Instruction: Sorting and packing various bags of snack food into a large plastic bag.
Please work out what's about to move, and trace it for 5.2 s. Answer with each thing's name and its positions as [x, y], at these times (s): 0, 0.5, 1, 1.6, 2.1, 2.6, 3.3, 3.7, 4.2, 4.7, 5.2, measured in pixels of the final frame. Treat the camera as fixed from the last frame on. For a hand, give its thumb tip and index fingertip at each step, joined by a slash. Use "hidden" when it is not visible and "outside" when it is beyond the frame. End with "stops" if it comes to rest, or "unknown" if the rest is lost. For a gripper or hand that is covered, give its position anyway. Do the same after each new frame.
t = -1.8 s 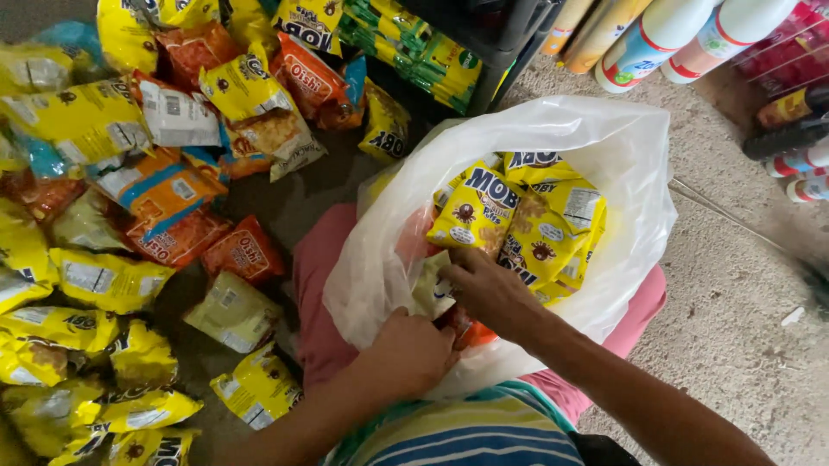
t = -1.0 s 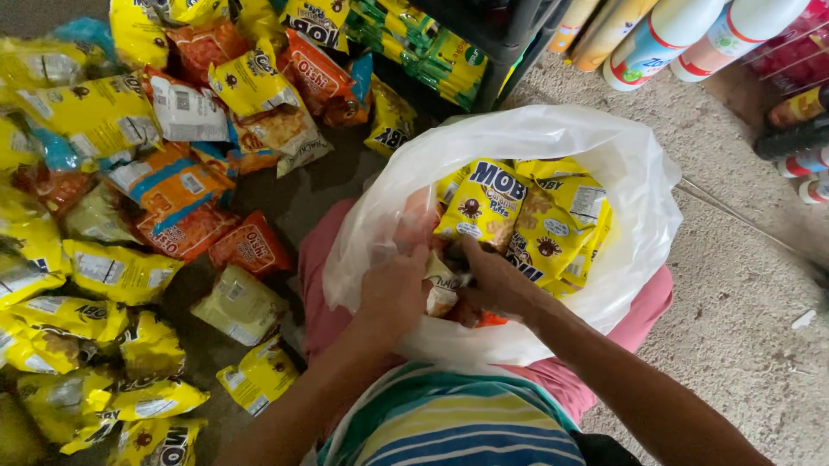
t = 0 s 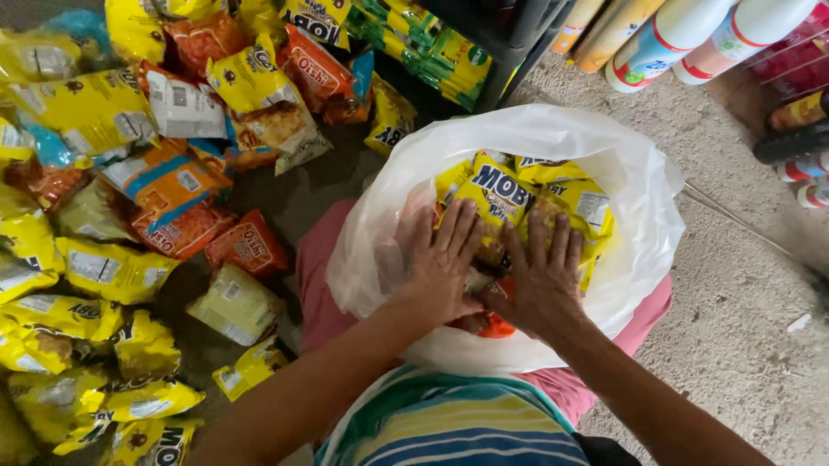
cream Crackling snack packet: [236, 306] [236, 306] [236, 306] [236, 306] [243, 309] [280, 311] [251, 324] [563, 194] [622, 333] [628, 319] [620, 313]
yellow Moby snack packet: [251, 370] [251, 370] [251, 370] [251, 370] [251, 370] [251, 370] [164, 311] [392, 206] [521, 346] [551, 283] [538, 272]
left hand: [480, 307]/[475, 222] [469, 301]/[467, 214] [476, 310]/[486, 227] [238, 333]/[215, 316] [221, 322]/[159, 345] [220, 365]/[196, 345] [203, 344]/[186, 321] [402, 242]/[388, 214] [529, 351]/[533, 325] [548, 292]/[538, 245] [566, 341]/[594, 275]
right hand: [483, 296]/[509, 225] [479, 294]/[500, 222] [479, 290]/[495, 226] [314, 323]/[317, 287] [287, 334]/[273, 313] [265, 327]/[252, 311] [295, 319]/[257, 269] [598, 227]/[587, 175] [622, 349]/[640, 316] [636, 320]/[635, 278] [629, 324]/[674, 327]

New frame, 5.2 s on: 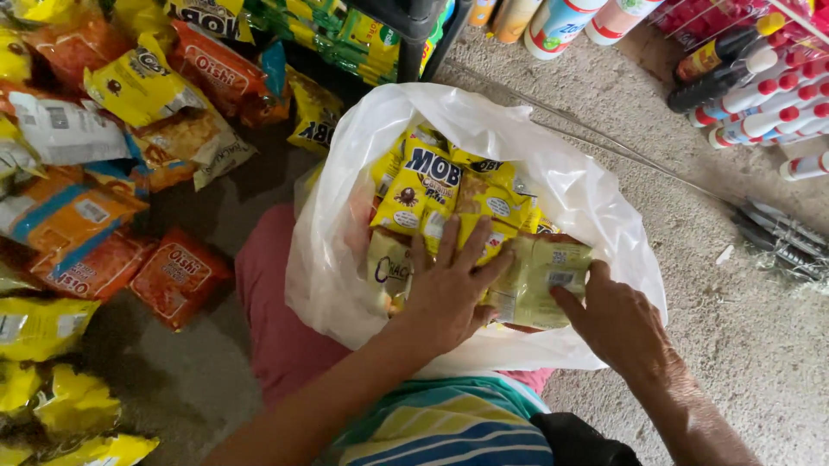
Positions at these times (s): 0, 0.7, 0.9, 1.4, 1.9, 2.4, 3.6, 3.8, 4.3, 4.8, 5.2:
large white plastic bag: [469, 227] [469, 227] [471, 224] [499, 229] [482, 221] [482, 221] [482, 221] [482, 221] [487, 205] [483, 207] [472, 220]
cream Crackling snack packet: [544, 281] [565, 283] [571, 281] [567, 291] [563, 280] [534, 270] [541, 260] stops
yellow Moby snack packet: [464, 252] [447, 262] [446, 257] [439, 253] [437, 248] [425, 261] [439, 267] [422, 262] stops
left hand: [496, 316]/[511, 248] [534, 323]/[562, 268] [536, 320]/[571, 267] [535, 327]/[572, 275] [521, 294]/[546, 250] [442, 278]/[465, 245] [442, 242]/[443, 203] [376, 176]/[321, 89] [383, 161]/[360, 67] [387, 177]/[360, 79] [430, 258]/[437, 215]
right hand: [554, 290]/[594, 286] [622, 281]/[685, 229] [584, 299]/[591, 270] [634, 319]/[608, 277] [653, 311]/[725, 225] [525, 304]/[536, 257] [449, 258]/[459, 197] [388, 232]/[404, 168] [388, 211]/[399, 152] [395, 192]/[433, 126] [419, 264]/[411, 203]

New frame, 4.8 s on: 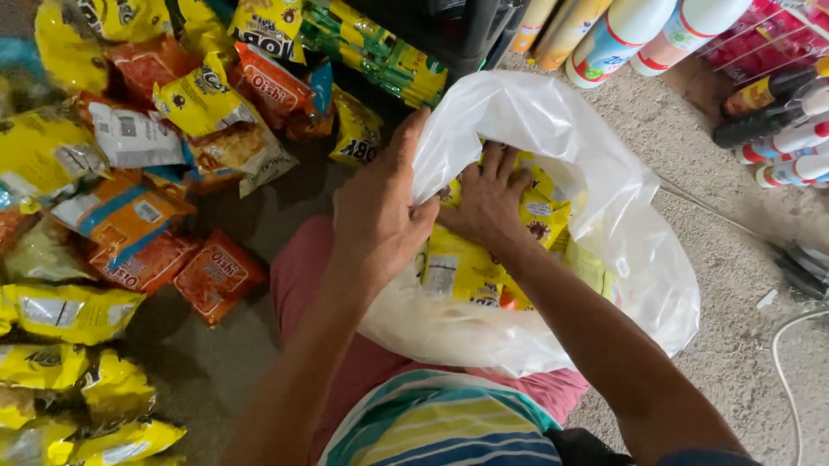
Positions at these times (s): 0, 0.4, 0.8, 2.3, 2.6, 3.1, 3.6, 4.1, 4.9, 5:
large white plastic bag: [525, 230] [517, 243] [517, 243] [523, 236] [510, 214] [504, 206] [511, 223] stops
yellow Moby snack packet: [461, 269] [455, 272] [451, 274] [476, 290] [481, 270] stops
cream Crackling snack packet: [247, 153] [247, 153] [247, 153] [247, 153] [247, 153] [247, 153] [247, 153] [236, 160] [267, 226] [257, 239]
yellow Moby snack packet: [203, 100] [203, 100] [203, 100] [203, 100] [203, 100] [203, 100] [203, 100] [203, 100] [219, 169] [236, 171]
left hand: [431, 197]/[415, 106] [467, 276]/[477, 235] [449, 298]/[457, 251] [382, 233]/[360, 151] [371, 245]/[336, 169] [361, 255]/[326, 184] [279, 313]/[261, 303] [238, 169]/[154, 171] [227, 210]/[195, 187] [228, 223]/[186, 193]
right hand: [431, 208]/[471, 147] [452, 280]/[447, 220] [451, 308]/[454, 241] [422, 274]/[418, 209] [421, 245]/[419, 204] [420, 273]/[428, 246] [274, 287]/[253, 264] [280, 226]/[286, 215] [266, 191]/[278, 161] [261, 184]/[266, 165]

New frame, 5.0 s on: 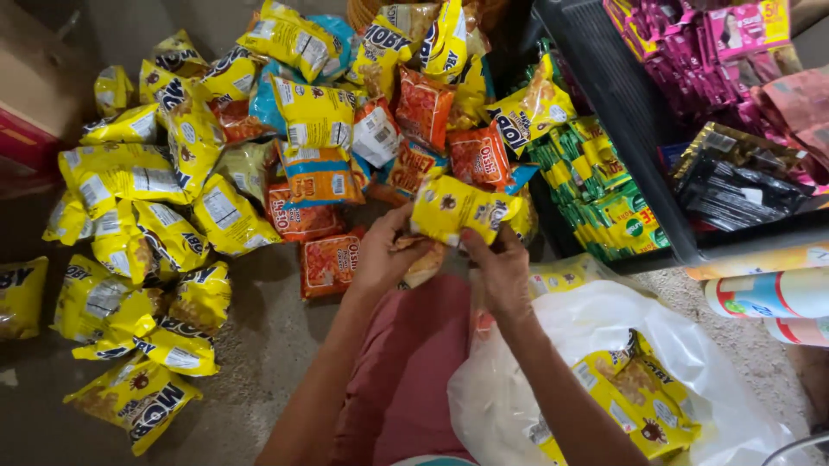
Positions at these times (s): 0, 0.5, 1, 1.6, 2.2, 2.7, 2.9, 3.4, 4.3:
cream Crackling snack packet: [421, 261] [412, 290] outside [693, 372] [687, 378] [694, 390] [671, 369] hidden hidden
yellow Moby snack packet: [462, 211] [490, 222] outside [750, 427] [754, 463] [766, 459] [768, 454] [777, 450] [744, 426]
left hand: [430, 244]/[420, 203] [391, 244]/[400, 231] [617, 416]/[631, 401] [723, 348]/[716, 329] [693, 397]/[705, 318] [680, 417]/[720, 366] [673, 373]/[699, 328] [671, 368]/[701, 340] [705, 370]/[701, 340]
right hand: [474, 233]/[481, 219] [524, 256]/[525, 222] outside/[731, 435] [720, 453]/[760, 431] [670, 442]/[761, 400] [672, 414]/[762, 394] [660, 415]/[726, 390] [653, 394]/[716, 360] [689, 394]/[725, 377]

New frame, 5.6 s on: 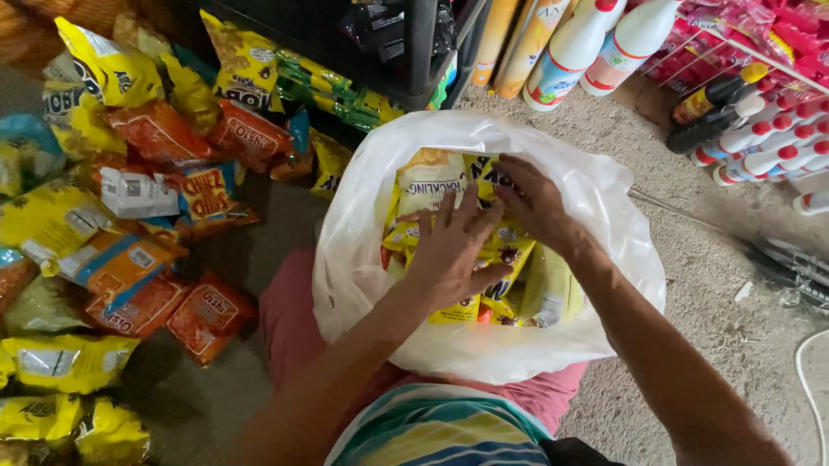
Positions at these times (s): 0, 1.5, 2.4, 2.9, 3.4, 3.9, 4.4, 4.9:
large white plastic bag: [488, 246] [456, 266] [465, 262] [453, 268] [461, 248] stops
yellow Moby snack packet: [453, 295] [436, 280] [429, 276] [417, 290] stops
cream Crackling snack packet: [430, 184] [430, 184] [430, 184] [430, 184] [420, 190] [419, 182] [397, 185] [400, 179]
yellow Moby snack packet: [490, 179] [469, 193] [469, 193] [469, 193] [469, 193] [470, 188] [488, 197] [484, 196]
left hand: [506, 271]/[498, 203] [439, 393]/[428, 367] [333, 402]/[351, 344] [319, 408]/[338, 343] [309, 355]/[253, 273] [464, 279]/[481, 180] [424, 285]/[421, 205] [433, 290]/[433, 218]
right hand: [499, 191]/[498, 162] [419, 341]/[398, 306] [398, 350]/[361, 292] [376, 347]/[363, 274] [394, 294]/[393, 237] [490, 214]/[486, 198] [458, 226]/[463, 192] [441, 242]/[436, 195]

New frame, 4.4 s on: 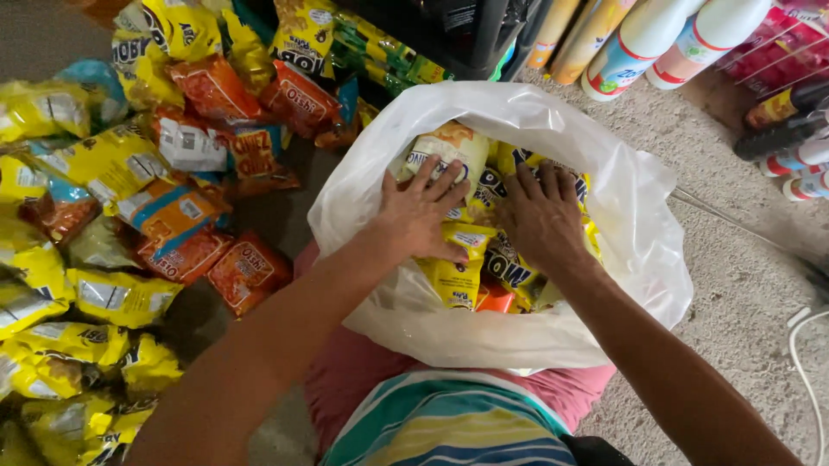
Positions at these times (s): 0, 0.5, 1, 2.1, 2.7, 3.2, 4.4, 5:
cream Crackling snack packet: [444, 159] [446, 154] [454, 152] [463, 188] stops
red Oishi snack packet: [249, 272] [249, 272] [249, 272] [237, 277] [252, 277] [254, 294] [153, 269] [452, 205]
orange snack packet with blue stripe: [172, 214] [172, 214] [172, 214] [172, 214] [172, 214] [179, 234] [79, 332] [442, 272]
left hand: [460, 265]/[466, 183] [469, 271]/[475, 198] [481, 246]/[456, 167] [230, 272]/[196, 281] [212, 283]/[189, 291] [189, 246]/[159, 261] [135, 393]/[138, 341] [389, 287]/[388, 220]
right hand: [502, 208]/[511, 174] [481, 223]/[482, 174] [465, 208]/[466, 161] [282, 336]/[258, 323] [290, 283]/[253, 244] [287, 314]/[247, 262] [193, 331]/[180, 230] [557, 237]/[511, 184]

